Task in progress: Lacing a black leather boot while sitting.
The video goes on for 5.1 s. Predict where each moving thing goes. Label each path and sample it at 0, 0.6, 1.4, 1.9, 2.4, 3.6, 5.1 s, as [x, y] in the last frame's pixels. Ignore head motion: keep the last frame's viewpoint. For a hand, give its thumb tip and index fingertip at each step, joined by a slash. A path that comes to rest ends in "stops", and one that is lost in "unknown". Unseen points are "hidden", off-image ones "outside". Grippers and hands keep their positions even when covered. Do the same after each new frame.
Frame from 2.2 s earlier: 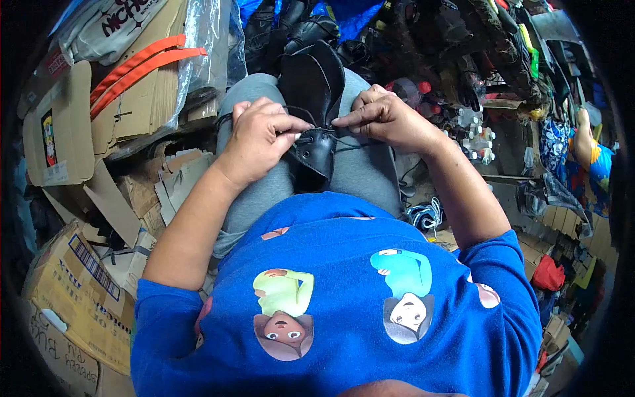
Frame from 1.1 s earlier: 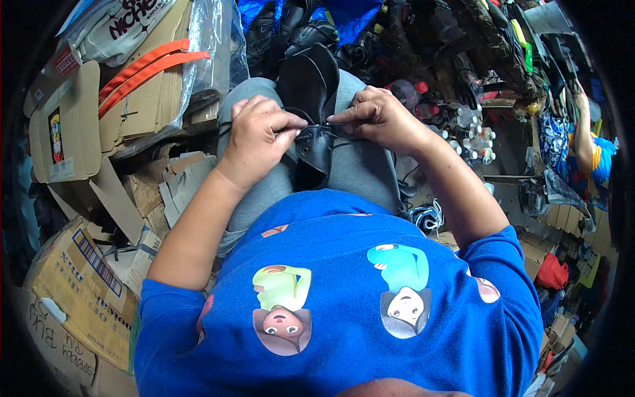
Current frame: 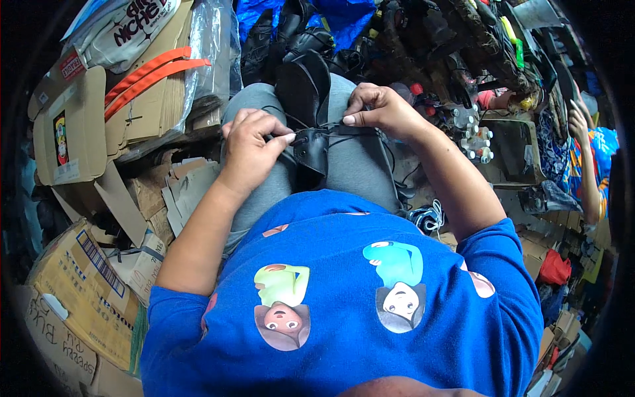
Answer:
black leather boot: [308, 121] [312, 119] [301, 120] [294, 123] [304, 126] [304, 126] [305, 132]
thin black lace: [317, 130] [325, 125] [308, 126] [300, 133] [308, 114] [317, 123] [314, 125]
left hand: [287, 139]/[286, 135] [290, 131]/[300, 126] [167, 164]/[173, 154] [195, 154]/[194, 143] unknown
right hand: [345, 125]/[352, 120] [370, 72]/[375, 67] [427, 102]/[428, 102] [401, 124]/[391, 120] [495, 148]/[495, 135] [381, 106]/[375, 98] [341, 137]/[328, 128]

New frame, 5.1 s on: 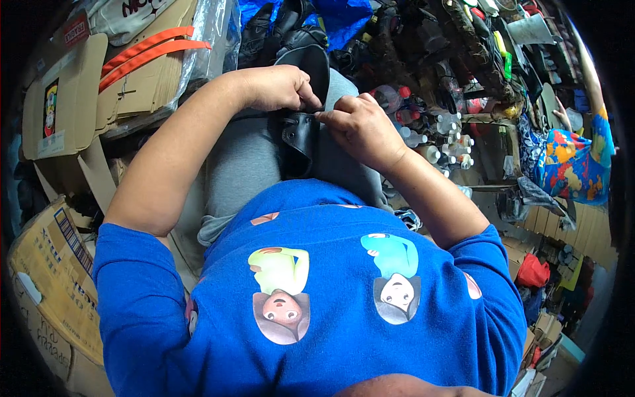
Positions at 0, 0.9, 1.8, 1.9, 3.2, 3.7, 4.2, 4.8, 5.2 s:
black leather boot: [299, 121] [295, 116] [284, 121] [286, 120] [294, 111] [294, 111] [294, 111] [294, 111] [305, 109]
thin black lace: [308, 115] [305, 111] [288, 128] [290, 128] [298, 115] [303, 119] [302, 116] [305, 116] [230, 127]
left hand: [297, 111]/[318, 109] [300, 101]/[309, 95] [255, 137]/[255, 118] [260, 137]/[259, 120] [215, 106]/[196, 111] [209, 77]/[219, 94] [210, 63]/[207, 91] [217, 120]/[205, 100] [311, 175]/[305, 133]
right hand: [333, 128]/[320, 119] [331, 112]/[322, 110] [325, 141]/[323, 124] [325, 142]/[324, 125] [371, 91]/[373, 90] [547, 165]/[546, 124] [443, 151]/[452, 161] [451, 111]/[464, 94] [320, 105]/[330, 89]

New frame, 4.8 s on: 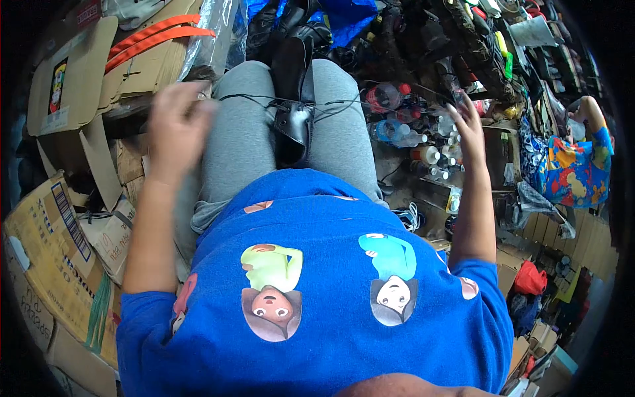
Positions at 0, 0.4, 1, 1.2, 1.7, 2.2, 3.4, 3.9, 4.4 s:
black leather boot: [293, 101] [301, 98] [306, 108] [307, 110] [307, 115] [309, 105] [307, 109] [303, 107] [301, 108]
thin black lace: [300, 103] [225, 112] [329, 116] [326, 114] [333, 112] [325, 109] [324, 108] [319, 106] [315, 105]
left hand: [213, 105]/[203, 85] [304, 163]/[300, 121] [313, 86]/[322, 60] [322, 99]/[326, 68] [325, 96]/[326, 68] [314, 95]/[323, 84] [304, 103]/[327, 90] stops
right hand: [450, 107]/[463, 92] [316, 95]/[327, 80] [452, 163]/[453, 149] [378, 105]/[385, 101] [369, 128]/[384, 126] [349, 117]/[339, 108] [346, 114]/[333, 104] [347, 105]/[332, 100] [334, 108]/[327, 101]

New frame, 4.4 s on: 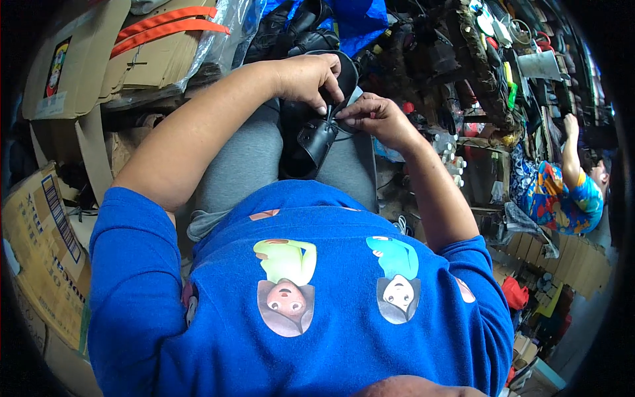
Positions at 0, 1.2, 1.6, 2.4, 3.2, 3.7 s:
thin black lace: [330, 120] [314, 123] [318, 121] stops
left hand: [317, 113]/[337, 102] [277, 126]/[287, 119] [288, 124]/[304, 117] [294, 117]/[306, 114] [311, 124]/[309, 116] [304, 120]/[301, 113]
right hand: [346, 123]/[340, 116] [350, 140]/[333, 125] [355, 129]/[337, 118] [350, 125]/[332, 116] [330, 121]/[330, 117] [349, 127]/[351, 121]

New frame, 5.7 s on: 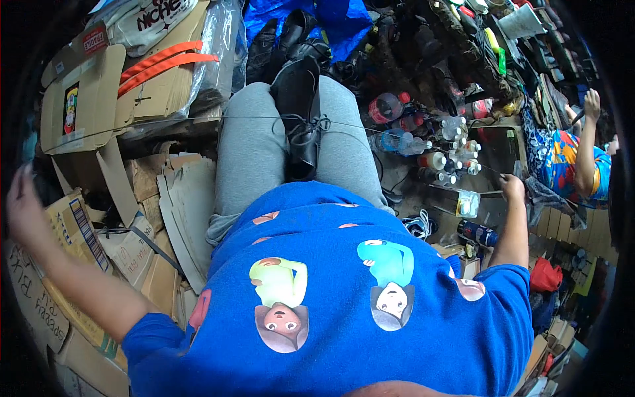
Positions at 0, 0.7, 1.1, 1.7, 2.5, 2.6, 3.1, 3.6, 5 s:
right hand: [497, 176]/[499, 171] [389, 111]/[393, 118] [417, 113]/[414, 101] [333, 112]/[333, 113] [336, 115]/[328, 110] [336, 117]/[328, 112] [332, 125]/[328, 117] [336, 129]/[329, 124] [381, 76]/[370, 81]

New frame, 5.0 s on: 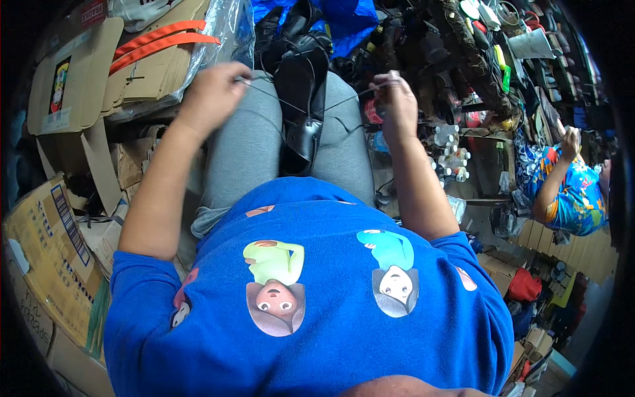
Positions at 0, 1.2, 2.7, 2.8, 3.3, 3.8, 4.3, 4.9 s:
black leather boot: [302, 112] [305, 99] [311, 118] stops
thin black lace: [312, 116] [235, 102] [330, 123] [330, 124] [327, 120] stops
left hand: [251, 87]/[259, 76] [309, 165]/[302, 119] [320, 102]/[326, 93] [319, 102]/[325, 94] [321, 104]/[333, 97] [313, 112]/[331, 100] [312, 113]/[334, 100] [320, 109]/[327, 102]
right hand: [387, 77]/[375, 80] [322, 98]/[330, 79] [354, 129]/[343, 119] [353, 129]/[343, 119] [350, 125]/[339, 116] stops

